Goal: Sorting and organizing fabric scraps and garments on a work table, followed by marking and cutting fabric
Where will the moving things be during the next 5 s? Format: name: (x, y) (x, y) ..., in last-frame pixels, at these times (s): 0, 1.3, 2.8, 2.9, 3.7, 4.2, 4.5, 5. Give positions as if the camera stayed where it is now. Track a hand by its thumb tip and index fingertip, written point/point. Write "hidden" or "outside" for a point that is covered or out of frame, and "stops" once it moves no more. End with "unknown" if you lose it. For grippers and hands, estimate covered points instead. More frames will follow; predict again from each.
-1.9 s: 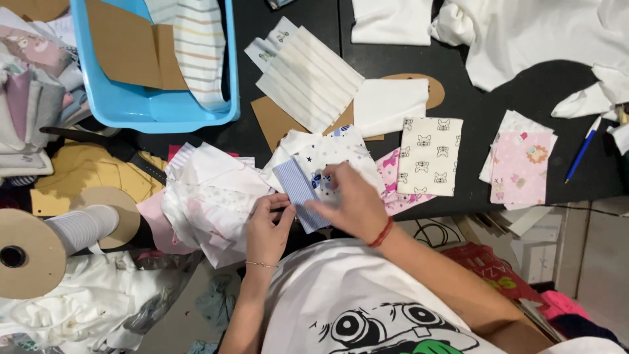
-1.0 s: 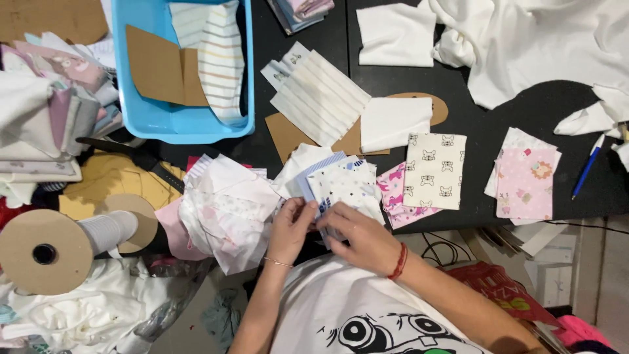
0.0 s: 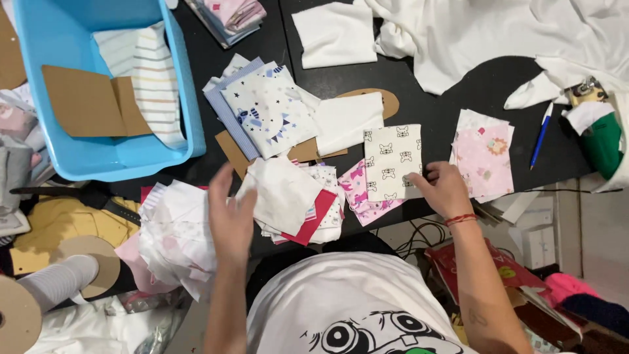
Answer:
cream dog-print and pink patterned fabric bunch: (391, 167) (472, 142) (301, 189) stops
stack of white and red fabric scraps: (293, 200) (276, 224) (199, 219) stops
left hand: (254, 191)/(228, 166) (268, 243)/(266, 234) (298, 327)/(297, 326) (322, 332)/(320, 329) outside outside (288, 285)/(289, 228) (308, 299)/(324, 253)
right hand: (410, 177)/(428, 171) (478, 142)/(480, 130) (377, 299)/(381, 284) (385, 314)/(388, 300) outside outside/(343, 348) (328, 332)/(332, 319) (325, 336)/(326, 326)

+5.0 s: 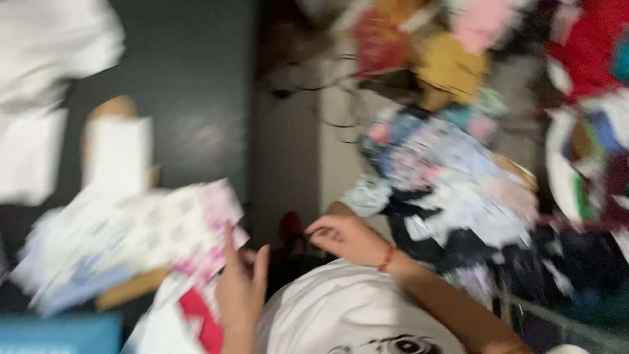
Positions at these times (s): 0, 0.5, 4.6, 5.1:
light blue garment: hidden hidden (471, 111) (456, 55)
left hand: (265, 252)/(226, 225) (335, 224)/(331, 198) (425, 137)/(427, 135) (478, 70)/(466, 72)
right hand: (314, 240)/(308, 235) (371, 234)/(365, 228) (494, 127)/(489, 133) (478, 77)/(470, 77)

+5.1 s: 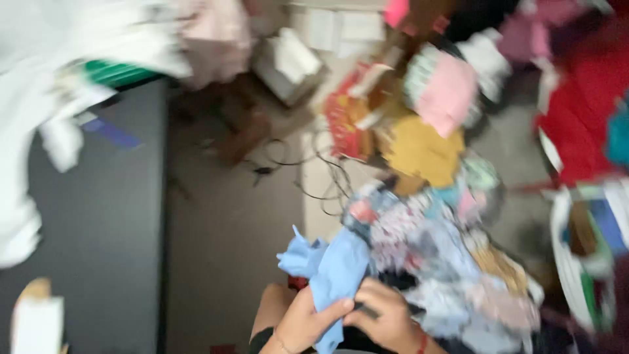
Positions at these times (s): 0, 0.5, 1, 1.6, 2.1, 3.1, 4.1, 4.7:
light blue garment: (332, 273) (164, 312) (18, 303) outside outside outside outside outside
left hand: (349, 302)/(351, 283) outside/(113, 350) outside outside outside/(21, 353) outside outside (61, 335)/(58, 329)
right hand: (343, 318)/(345, 303) (214, 268)/(210, 242) (66, 189)/(63, 178) outside outside (0, 186)/outside outside (36, 158)/(39, 153)

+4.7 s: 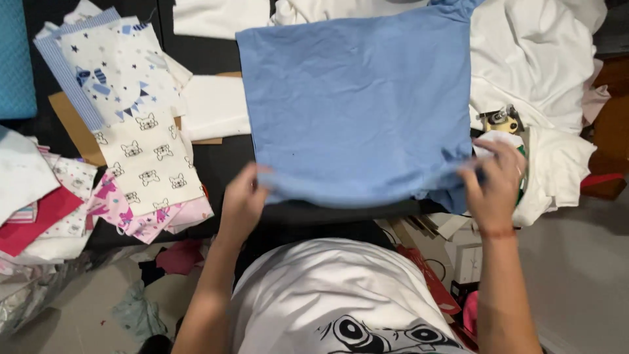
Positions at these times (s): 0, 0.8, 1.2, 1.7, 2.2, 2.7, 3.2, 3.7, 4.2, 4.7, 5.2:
light blue garment: (362, 110) (364, 127) (361, 112) (359, 111) (362, 108) outside (309, 122) (292, 117) (284, 134) (327, 98) (435, 139)
left hand: (266, 184)/(271, 177) (286, 254)/(281, 249) (261, 180)/(254, 179) (265, 168)/(268, 171) (264, 170)/(271, 160) outside (370, 146)/(371, 134) (125, 234)/(145, 219) (82, 256)/(111, 244) (2, 108)/(7, 92) (209, 250)/(193, 241)
right hand: (459, 162)/(464, 166) (446, 216)/(432, 223) (446, 143)/(448, 142) (420, 128)/(429, 126) (445, 180)/(456, 160) outside (538, 233)/(527, 218) (419, 249)/(410, 247) (411, 263)/(416, 260) (564, 124)/(575, 112) unknown

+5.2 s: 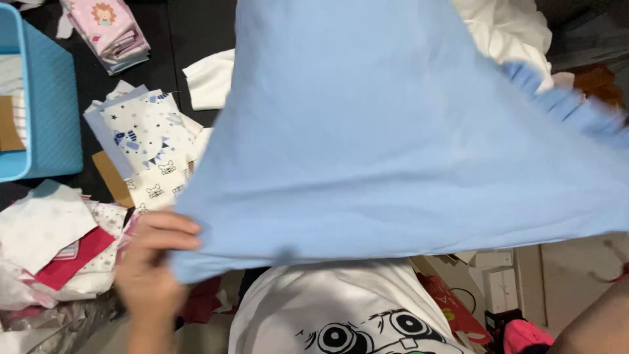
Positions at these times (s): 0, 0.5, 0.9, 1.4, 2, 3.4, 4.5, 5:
light blue garment: (374, 148) (384, 168) (387, 147) (387, 144) (387, 144) (387, 144) (387, 144) (381, 152)
square brown cardboard template: (112, 179) (112, 179) (112, 179) (112, 179) (112, 179) (112, 179) (116, 178) (99, 205)
left hand: (205, 248)/(192, 241) (261, 255)/(277, 249) (268, 185)/(268, 191) (276, 180)/(269, 162) (307, 191)/(300, 164) (248, 175)/(256, 155) (128, 196)/(112, 190) (101, 201)/(100, 198)

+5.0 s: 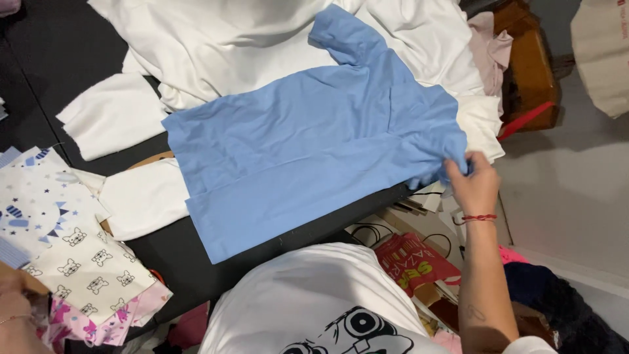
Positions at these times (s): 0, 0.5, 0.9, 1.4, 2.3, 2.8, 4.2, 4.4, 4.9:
light blue garment: (319, 148) (276, 143) stops
square brown cardboard template: (27, 282) (124, 255) (246, 221) (253, 214) stops
blue pen with white cap: hidden (371, 163) (376, 176) (304, 203) (299, 188) (253, 198) (300, 174) (297, 194) (367, 205)
left hand: (29, 276)/(27, 274) (3, 273)/(9, 257) (207, 214)/(219, 210) (221, 238)/(216, 231) (231, 241)/(218, 222) (267, 235)/(269, 207) (259, 234)/(263, 196) (289, 237)/(270, 190) (291, 240)/(270, 191)
right hand: (447, 162)/(458, 166) (371, 115)/(383, 96) (372, 194)/(381, 190) (295, 211)/(292, 200) (281, 203)/(289, 196) (254, 198)/(249, 199) (294, 172)/(290, 171) (290, 193)/(285, 187) (359, 208)/(370, 217)

